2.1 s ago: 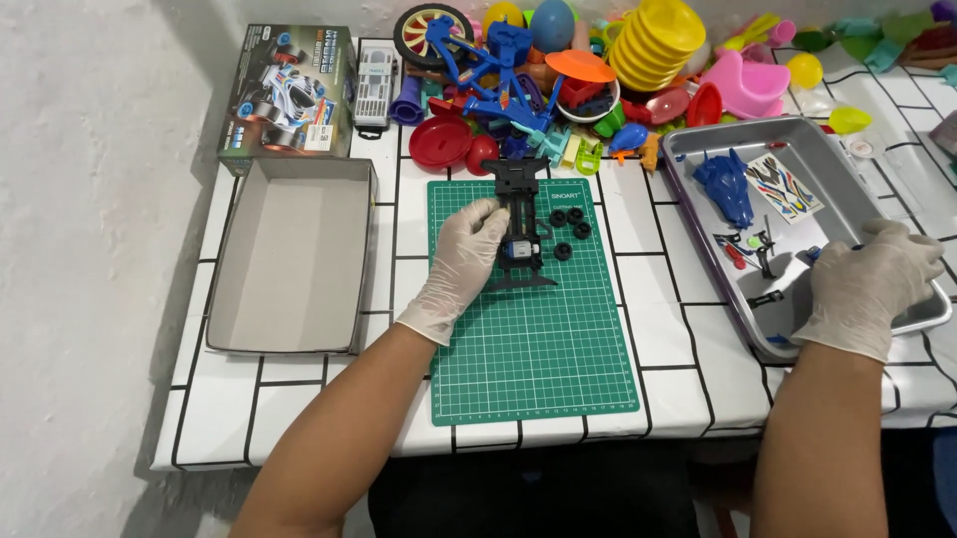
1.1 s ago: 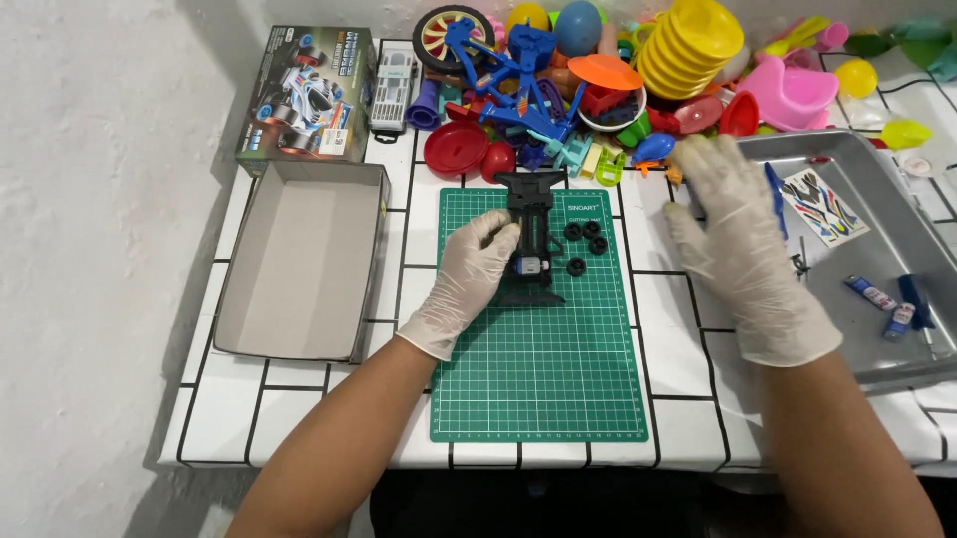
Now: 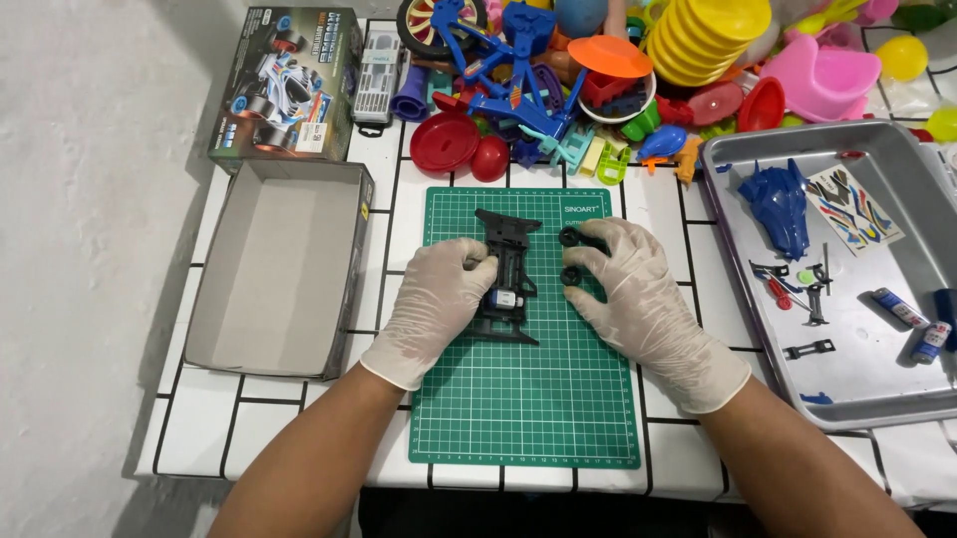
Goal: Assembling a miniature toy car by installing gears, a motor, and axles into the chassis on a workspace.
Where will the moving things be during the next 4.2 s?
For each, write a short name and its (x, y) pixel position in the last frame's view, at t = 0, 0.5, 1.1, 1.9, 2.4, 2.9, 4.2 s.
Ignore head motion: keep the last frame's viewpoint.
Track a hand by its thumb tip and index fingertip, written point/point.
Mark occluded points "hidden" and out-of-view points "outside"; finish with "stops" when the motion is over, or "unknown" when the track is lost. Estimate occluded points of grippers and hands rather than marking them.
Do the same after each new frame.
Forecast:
black toy car chassis: (507, 276) (510, 282) (519, 288) (522, 304) stops
small black wheel: (571, 275) (571, 275) (571, 275) (571, 275) (571, 275) (571, 274) (512, 235)
left hand: (501, 264)/(496, 265) (497, 269)/(489, 269) (503, 277)/(492, 276) (513, 247)/(506, 248) (565, 287)/(570, 254) (570, 285)/(561, 266) (524, 249)/(520, 216)
right hand: (568, 295)/(565, 262) (565, 292)/(566, 266) (564, 296)/(563, 258) (585, 276)/(590, 245) (869, 274)/(858, 276) (829, 261)/(866, 270) (752, 192)/(756, 200)

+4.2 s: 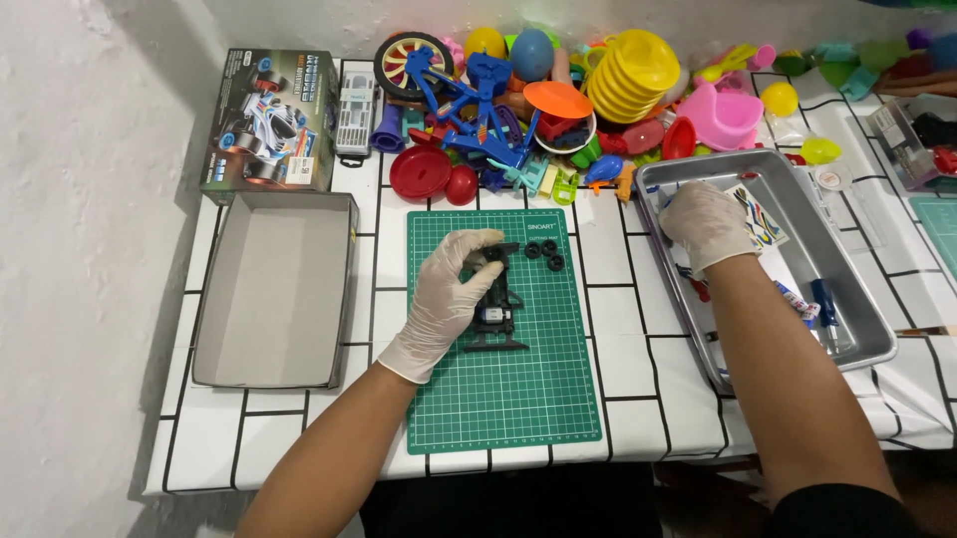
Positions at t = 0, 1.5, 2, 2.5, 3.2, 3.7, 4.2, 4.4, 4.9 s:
left hand: (502, 264)/(498, 237) (505, 259)/(496, 233) (506, 259)/(501, 233) (507, 259)/(502, 232) (509, 270)/(507, 243) (516, 276)/(515, 247) (503, 255)/(500, 227) stops
right hand: (678, 208)/(682, 213) (523, 255)/(510, 250) (521, 256)/(516, 250) (521, 258)/(516, 253) (521, 271)/(522, 270) (529, 270)/(522, 276) (532, 256)/(528, 225) (537, 248)/(535, 237) (535, 251)/(534, 245)

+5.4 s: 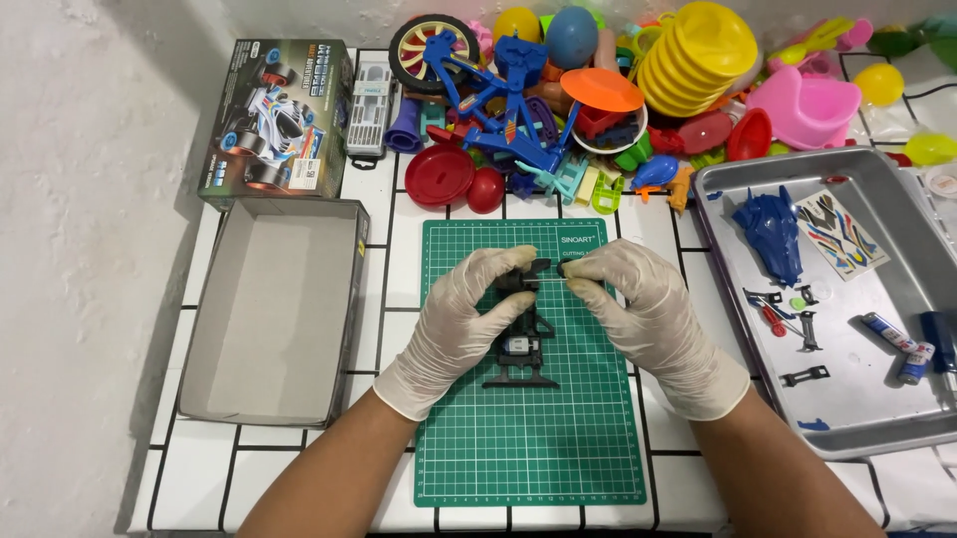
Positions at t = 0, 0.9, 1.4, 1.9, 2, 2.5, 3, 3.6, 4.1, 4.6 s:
small black wheel: (511, 281) (510, 286) (512, 287) (515, 293) (523, 294) (581, 331) (575, 342) (691, 333) stops
thin metal axle: (540, 279) (554, 294) hidden hidden hidden hidden hidden hidden (675, 359) (675, 359)
left hand: (539, 294)/(533, 252) (531, 287)/(525, 263) (522, 281)/(522, 263) (525, 285)/(523, 268) (532, 291)/(530, 272) (581, 335)/(594, 318) (572, 346)/(581, 333) (572, 326)/(582, 296) (560, 305)/(561, 266) (563, 281)/(559, 259)
right hand: (566, 278)/(563, 269) (592, 247)/(591, 245) (592, 255)/(588, 249) (630, 257)/(618, 251) (644, 258)/(633, 253) (806, 298)/(780, 290) (783, 313)/(771, 317) (793, 323)/(786, 322) (791, 311)/(783, 314) (799, 312)/(782, 314)

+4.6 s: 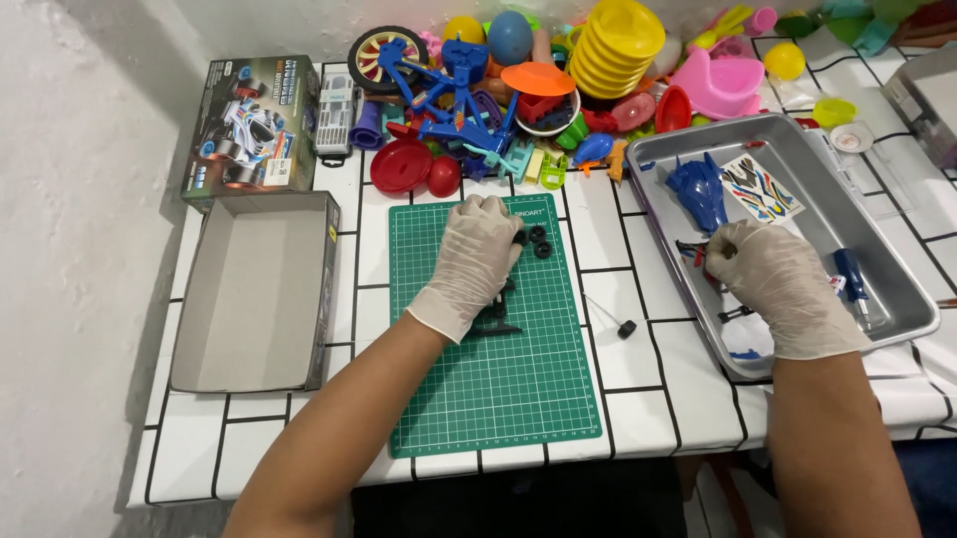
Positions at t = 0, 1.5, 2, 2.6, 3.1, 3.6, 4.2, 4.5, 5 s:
small black wheel: (519, 236) (464, 247) (470, 248) (475, 254) (473, 254) (473, 255) (483, 261) stops
thin metal axle: hidden (506, 224) (493, 251) (487, 260) (485, 255) (490, 254) hidden hidden hidden
left hand: (517, 248)/(511, 228) (481, 264)/(476, 234) (484, 268)/(484, 235) (490, 267)/(486, 235) (487, 266)/(485, 236) (489, 266)/(486, 235) (500, 276)/(495, 246) (501, 279)/(500, 252) (501, 270)/(501, 245)
right hand: (726, 256)/(715, 261) (515, 233)/(508, 217) (512, 253)/(495, 247) (506, 258)/(493, 253) (505, 257)/(497, 252) (511, 259)/(507, 255) (514, 268)/(504, 263) (513, 270)/(502, 267) (509, 261)/(497, 256)

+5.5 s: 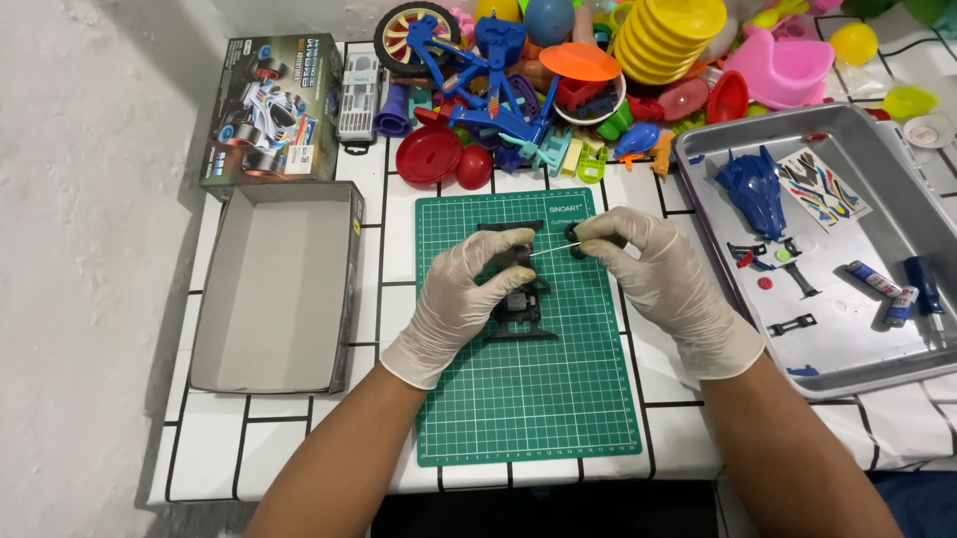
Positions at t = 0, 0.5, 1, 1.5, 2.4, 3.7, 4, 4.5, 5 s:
small black wheel: (679, 276) (679, 276) (679, 276) (638, 272) (558, 266) (554, 260) (573, 241) (591, 220) (597, 229)
small black wheel: (519, 256) (539, 272) (517, 263) (479, 232) (516, 250) (533, 256) (526, 252) (521, 246) (554, 253)
thin metal axle: (652, 275) (652, 275) (652, 275) (652, 275) (562, 252) hidden hidden (598, 200) (591, 207)
thin metal axle: (556, 248) (548, 256) (539, 264) (519, 219) (531, 232) hidden hidden (533, 231) (587, 257)
left hand: (536, 269)/(530, 232) (543, 285)/(533, 246) (534, 275)/(524, 234) (494, 236)/(487, 215) (527, 257)/(525, 235) (541, 264)/(537, 243) (535, 258)/(528, 235) (540, 259)/(531, 230) (566, 268)/(569, 243)
right hand: (580, 240)/(574, 230) (552, 255)/(541, 257) (547, 260)/(539, 259) (645, 281)/(643, 266) (557, 250)/(567, 243) (556, 243)/(566, 236) (577, 225)/(587, 222) (596, 197)/(604, 190) (589, 198)/(595, 185)

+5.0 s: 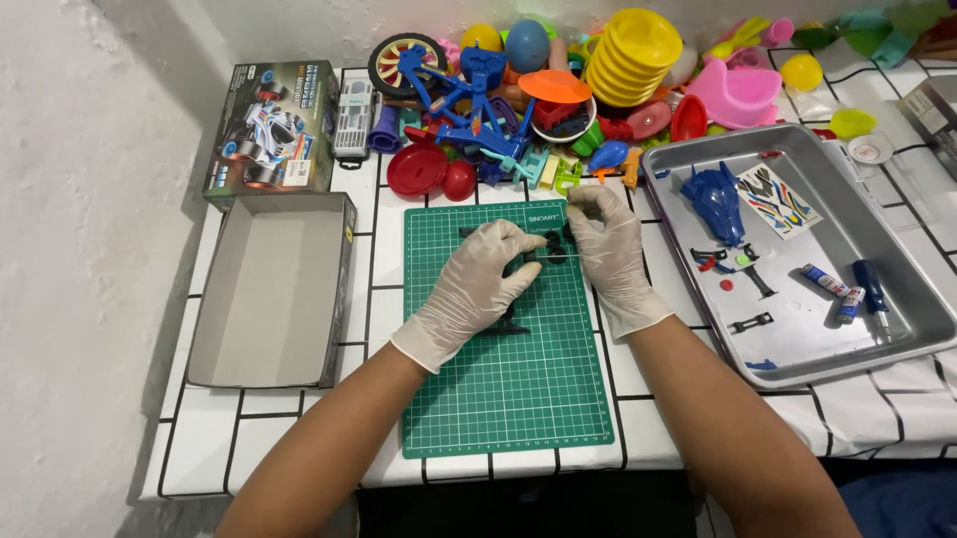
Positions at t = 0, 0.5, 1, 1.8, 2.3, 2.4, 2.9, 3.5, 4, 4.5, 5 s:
thin metal axle: (559, 257) (552, 279) stops
left hand: (539, 266)/(542, 244) (531, 263)/(543, 245) (492, 228)/(503, 207) (487, 237)/(487, 211) (491, 259)/(497, 215) (489, 262)/(496, 217) (480, 270)/(493, 226) (477, 270)/(488, 235) (470, 259)/(483, 234) stops
right hand: (561, 205)/(566, 193) (556, 211)/(563, 195) (572, 207)/(569, 200) (584, 216)/(575, 214) (588, 215)/(578, 214) (589, 214)/(580, 212) (585, 212)/(577, 211) (586, 216)/(578, 210) (583, 217)/(576, 212) (592, 214)/(585, 206) (594, 219)/(587, 213)

